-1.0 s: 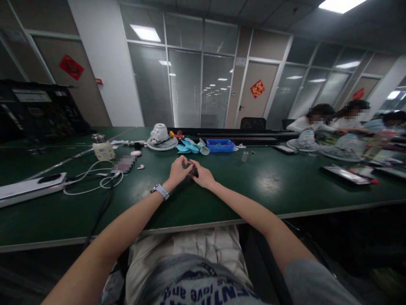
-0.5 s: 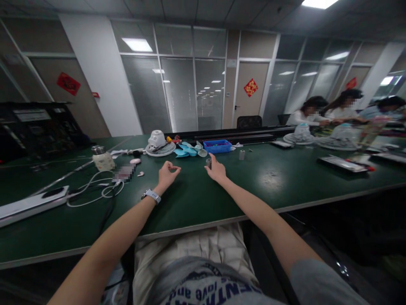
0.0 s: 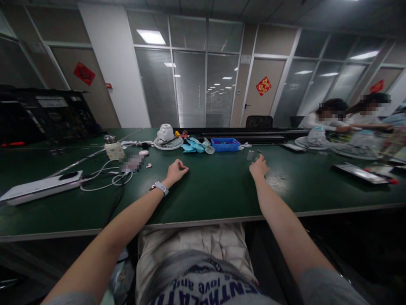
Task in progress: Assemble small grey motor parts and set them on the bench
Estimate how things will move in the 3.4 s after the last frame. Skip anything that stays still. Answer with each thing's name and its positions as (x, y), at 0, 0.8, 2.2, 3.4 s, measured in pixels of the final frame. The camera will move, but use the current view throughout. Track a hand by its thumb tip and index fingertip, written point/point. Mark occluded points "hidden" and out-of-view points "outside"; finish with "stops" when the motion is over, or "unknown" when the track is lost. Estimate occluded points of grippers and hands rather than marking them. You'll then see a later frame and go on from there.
small grey cylindrical motor housing: (257, 157) (255, 163) (255, 163) (196, 160)
tiny dark motor part: (182, 165) (187, 170) (257, 155) hidden
left hand: (188, 169)/(182, 167) (184, 162)/(183, 163) (185, 162)/(184, 164) (191, 160)/(191, 161)
right hand: (253, 163)/(260, 156) (189, 174)/(186, 172) (259, 157)/(258, 157) (195, 165)/(195, 153)

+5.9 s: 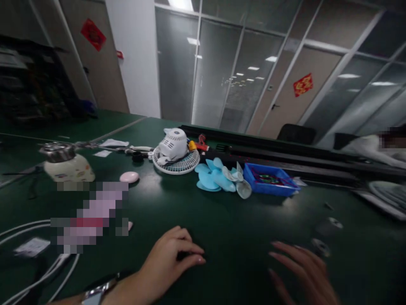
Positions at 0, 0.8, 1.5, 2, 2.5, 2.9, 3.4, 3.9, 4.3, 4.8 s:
small grey cylindrical motor housing: (319, 249) (319, 249) (319, 249) (338, 281) outside outside (341, 269) (348, 293) stops
tiny dark motor part: hidden hidden hidden hidden hidden hidden hidden (208, 286) (333, 252) (331, 247)
left hand: (204, 258)/(205, 253) (190, 222)/(189, 221) (195, 215)/(191, 213) (213, 245)/(203, 233) outside/(230, 270) (230, 291)/(221, 259) (220, 289)/(216, 273) (191, 243)/(196, 231) (191, 250)/(201, 246) (192, 251)/(202, 252)

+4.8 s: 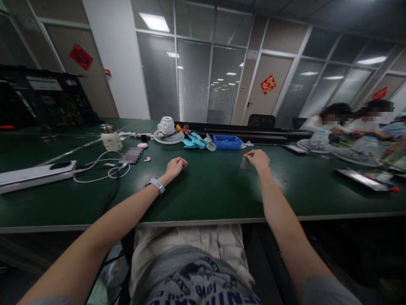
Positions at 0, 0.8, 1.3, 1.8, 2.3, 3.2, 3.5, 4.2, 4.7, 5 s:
small grey cylindrical motor housing: (244, 163) (208, 161) (199, 165) (199, 164) (248, 159) (249, 161) (249, 161) (249, 161) (248, 157) (203, 160)
tiny dark motor part: (244, 155) hidden hidden hidden hidden (199, 159) (247, 150) hidden hidden hidden
left hand: (181, 162)/(186, 164) (183, 162)/(188, 161) (199, 161)/(198, 160) (191, 163)/(190, 163) (187, 161)/(187, 161) (178, 161)/(183, 161) (179, 161)/(184, 162) (181, 162)/(185, 162) (182, 163)/(185, 162) (192, 160)/(189, 154)
right hand: (245, 156)/(246, 156) (206, 165)/(207, 151) (194, 169)/(192, 161) (194, 168)/(196, 162) (244, 159)/(249, 159) (205, 161)/(200, 159) (248, 152)/(247, 149) (251, 154)/(249, 152) (241, 159)/(247, 151) (199, 163)/(203, 149)

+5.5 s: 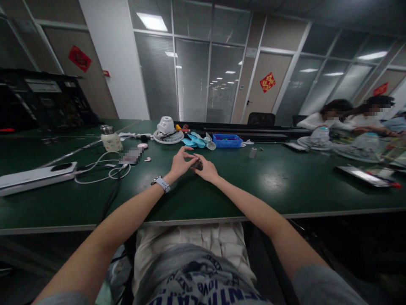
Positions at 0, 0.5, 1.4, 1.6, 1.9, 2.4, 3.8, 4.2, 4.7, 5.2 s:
small grey cylindrical motor housing: (198, 164) (211, 156) (251, 160) (251, 160) (251, 160) (251, 160) (200, 163) (199, 162) (252, 152) (253, 158)
tiny dark motor part: hidden hidden hidden (190, 168) (233, 147) (252, 152) hidden hidden hidden hidden
left hand: (197, 158)/(192, 149) (192, 166)/(188, 160) (179, 158)/(183, 163) (181, 159)/(183, 165) (182, 159)/(183, 166) (183, 158)/(184, 166) (199, 159)/(199, 153) (191, 159)/(185, 153) (190, 161)/(185, 155) (182, 159)/(183, 156)
right hand: (192, 169)/(193, 154) (206, 159)/(211, 146) (191, 168)/(189, 163) (192, 169)/(189, 168) (234, 148)/(232, 146) (253, 153)/(252, 151) (194, 167)/(197, 152) (193, 167)/(196, 153) (247, 154)/(254, 147) (238, 154)/(245, 145)

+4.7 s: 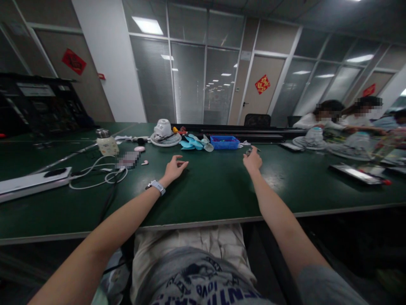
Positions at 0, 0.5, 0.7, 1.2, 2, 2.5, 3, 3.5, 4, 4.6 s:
small grey cylindrical motor housing: (249, 153) (250, 158) (251, 161) (251, 161) (251, 161) (251, 161) (251, 159) (205, 161) (198, 166) (197, 167)
left hand: (188, 163)/(183, 158) (180, 162)/(181, 158) (178, 162)/(180, 159) (179, 164)/(179, 158) (180, 164)/(180, 159) (181, 165)/(181, 159) (182, 165)/(181, 159) (187, 162)/(184, 157) (194, 160)/(193, 154) (189, 158)/(183, 153)
right hand: (244, 155)/(251, 148) (236, 155)/(242, 146) (192, 170)/(188, 164) (201, 166)/(196, 165) (254, 154)/(252, 151) (254, 152)/(255, 152) (248, 160)/(253, 156) (201, 164)/(204, 151) (193, 170)/(195, 155) (192, 172)/(194, 155)

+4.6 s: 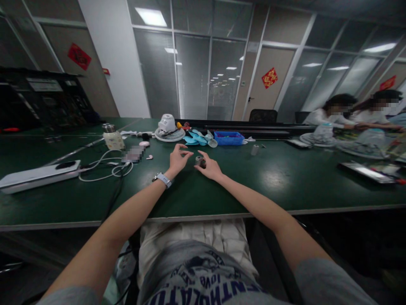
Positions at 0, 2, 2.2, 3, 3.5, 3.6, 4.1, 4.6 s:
small grey cylindrical motor housing: (200, 162) (260, 154) (261, 152) (259, 155) stops
tiny dark motor part: hidden (189, 164) (189, 164) (189, 164) (189, 164) (204, 160) (256, 149) (258, 150)
right hand: (195, 167)/(198, 151) (255, 158)/(263, 151) (255, 158)/(263, 151) (242, 149)/(247, 141) (190, 162)/(191, 163) (205, 157)/(204, 158) (259, 150)/(259, 151) (260, 150)/(261, 151)

